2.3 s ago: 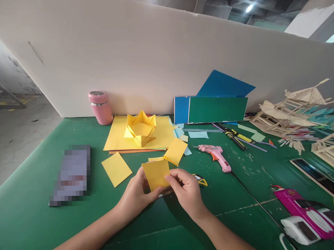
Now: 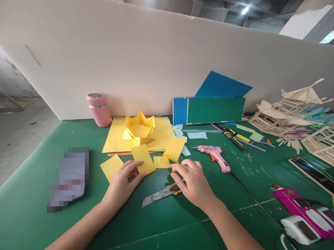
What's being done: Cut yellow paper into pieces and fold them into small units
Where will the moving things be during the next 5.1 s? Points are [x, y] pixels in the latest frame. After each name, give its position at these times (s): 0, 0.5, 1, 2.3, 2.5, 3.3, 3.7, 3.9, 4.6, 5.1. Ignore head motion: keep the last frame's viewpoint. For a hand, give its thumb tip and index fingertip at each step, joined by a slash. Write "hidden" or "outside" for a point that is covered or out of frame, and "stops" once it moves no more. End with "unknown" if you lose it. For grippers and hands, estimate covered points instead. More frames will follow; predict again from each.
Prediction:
yellow utility knife: [173, 190] [177, 176] [180, 176] [174, 181] [174, 182] [169, 186] [171, 182] [170, 183] [168, 199] [172, 195]
yellow paper sheet: [143, 159] [142, 165] [146, 170] [147, 172] [147, 172] [146, 172] [145, 172] [146, 172] [147, 172] [145, 172]
yellow paper square: [112, 167] [109, 167] [116, 166] [119, 164] stops
left hand: [143, 171]/[144, 165] [140, 173]/[140, 164] [143, 181]/[147, 172] [139, 177]/[150, 182] [140, 177]/[149, 181] [141, 176]/[149, 181] [138, 175]/[149, 180] [139, 175]/[148, 180] [143, 176]/[151, 169] [145, 176]/[144, 171]
right hand: [171, 173]/[171, 174] [176, 184]/[175, 180] [179, 177]/[171, 168] [174, 183]/[163, 178] [174, 183]/[163, 179] [169, 188]/[158, 183] [175, 182]/[164, 177] [170, 184]/[160, 180] [160, 196]/[153, 184] [169, 177]/[164, 173]

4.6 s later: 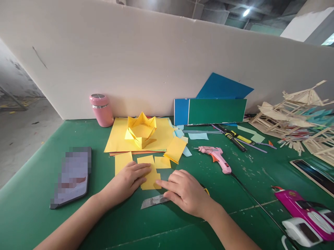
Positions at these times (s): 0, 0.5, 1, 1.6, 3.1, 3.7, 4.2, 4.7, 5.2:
yellow paper sheet: [149, 172] [147, 171] [141, 174] [109, 175] stops
yellow paper sheet: [176, 149] [176, 149] [176, 149] [176, 149] [176, 149] [159, 167] [159, 160] [162, 166] [162, 170]
small yellow paper offcut: [163, 162] [163, 162] [169, 159] [169, 160] hidden hidden hidden hidden hidden
small yellow paper offcut: hidden [158, 180] [172, 169] [175, 168] [181, 169] stops
left hand: [145, 176]/[153, 169] [146, 175]/[146, 171] [143, 171]/[145, 171] [141, 170]/[141, 158] [143, 171]/[147, 167] [152, 181]/[155, 164] [151, 176]/[148, 176] [160, 183]/[149, 179] [159, 184]/[152, 165]
right hand: [161, 195]/[154, 183] [171, 176]/[166, 172] [174, 173]/[168, 173] [182, 165]/[175, 164] [188, 160]/[186, 158] [174, 177]/[165, 178] [168, 182]/[167, 169] [164, 185]/[168, 171] [162, 184]/[165, 170]

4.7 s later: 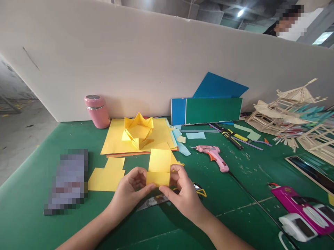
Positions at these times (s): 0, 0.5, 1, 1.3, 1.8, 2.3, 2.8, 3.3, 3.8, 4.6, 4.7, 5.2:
yellow utility knife: [166, 198] [166, 198] [166, 198] [166, 198] [166, 198] [166, 198] [172, 191] [176, 181] [171, 185] [171, 183] [170, 184] [168, 188]
yellow paper sheet: [159, 167] [159, 172] [158, 173] [144, 161] [159, 165] [154, 176] [144, 174] stops
left hand: [157, 184]/[147, 180] [156, 186]/[150, 167] [158, 188]/[157, 182] [147, 179]/[145, 171] [150, 182]/[150, 173] [150, 183]/[153, 183] [144, 175]/[145, 181] [138, 179]/[139, 183] [143, 177]/[145, 182] [140, 175]/[145, 181] stops
right hand: [161, 186]/[166, 172] [160, 185]/[163, 171] [158, 185]/[163, 170] [173, 172]/[176, 164] [167, 181]/[173, 176] [164, 186]/[165, 185] [173, 196]/[170, 191] [176, 183]/[168, 177] [171, 192]/[163, 184] [170, 186]/[158, 186] [170, 187]/[158, 187] [168, 193]/[155, 190]

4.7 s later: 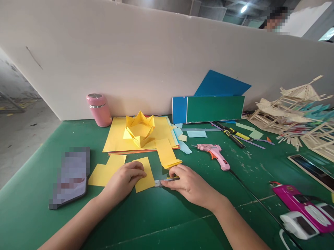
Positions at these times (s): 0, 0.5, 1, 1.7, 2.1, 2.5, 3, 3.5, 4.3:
yellow utility knife: [171, 181] [168, 185] [165, 187] [175, 212] stops
yellow paper sheet: [144, 174] [144, 173] [144, 174] [143, 169] [127, 164] [129, 163] [111, 169] stops
yellow paper sheet: [166, 153] [166, 153] [166, 153] [166, 153] [166, 153] [166, 153] [168, 155] [169, 158] [153, 162]
small yellow paper offcut: hidden hidden hidden [148, 181] [147, 174] [146, 172] hidden hidden hidden
left hand: [142, 172]/[146, 179] [141, 172]/[146, 179] [141, 173]/[146, 179] [145, 173]/[152, 165] [143, 172]/[143, 161] [148, 179]/[153, 167] [129, 171]/[146, 164] [146, 175]/[155, 168] [148, 179]/[153, 179]
right hand: [170, 184]/[159, 184] [168, 190]/[156, 187] [164, 194]/[153, 192] [159, 195]/[150, 189] [176, 169]/[178, 182] [182, 161]/[181, 159] [184, 161]/[178, 164] [182, 158]/[180, 158] [165, 181]/[161, 179]

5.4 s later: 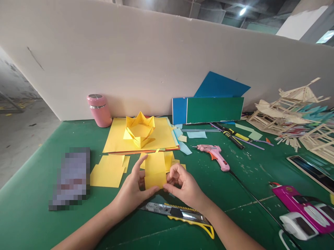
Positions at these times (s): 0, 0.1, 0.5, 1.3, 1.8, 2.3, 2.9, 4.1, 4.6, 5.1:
yellow paper sheet: [156, 171] [155, 171] [157, 171] [158, 173] [157, 173] [160, 169] [157, 164] [127, 148] [150, 166] [152, 166]
creased yellow paper strip: [168, 160] [168, 160] [168, 160] [168, 160] [168, 160] [168, 160] [168, 160] [172, 143] [169, 158] [174, 149]
left hand: [157, 185]/[148, 156] [157, 185]/[148, 156] [158, 184]/[152, 157] [159, 186]/[151, 161] [159, 187]/[150, 165] [155, 183]/[151, 160] [148, 178]/[147, 161] [134, 165]/[120, 152] [147, 176]/[148, 180] [147, 178]/[151, 183]
right hand: [162, 185]/[172, 180] [162, 187]/[171, 181] [162, 185]/[174, 180] [164, 182]/[177, 181] [164, 188]/[176, 183] [167, 186]/[178, 181] [173, 179]/[180, 180] [189, 158]/[181, 155] [190, 159]/[184, 150] [194, 162]/[189, 142]

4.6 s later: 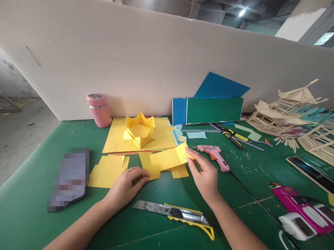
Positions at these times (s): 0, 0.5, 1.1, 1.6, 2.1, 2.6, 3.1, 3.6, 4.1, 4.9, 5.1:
yellow utility knife: [175, 212] [175, 212] [175, 212] [175, 212] [175, 212] [175, 212] [175, 212] [181, 171] [179, 177] [172, 184] [171, 184]
creased yellow paper strip: [170, 158] [174, 149] [176, 149] [167, 146] [163, 144] [177, 142] stops
right hand: [190, 159]/[185, 151] [194, 163]/[189, 143] [198, 158]/[189, 154] [189, 158]/[183, 149] [193, 156]/[189, 148] [182, 161]/[176, 150] [169, 229]/[157, 199] [183, 175]/[172, 165] [183, 177]/[170, 170] [173, 187]/[163, 184] [173, 188]/[162, 188]

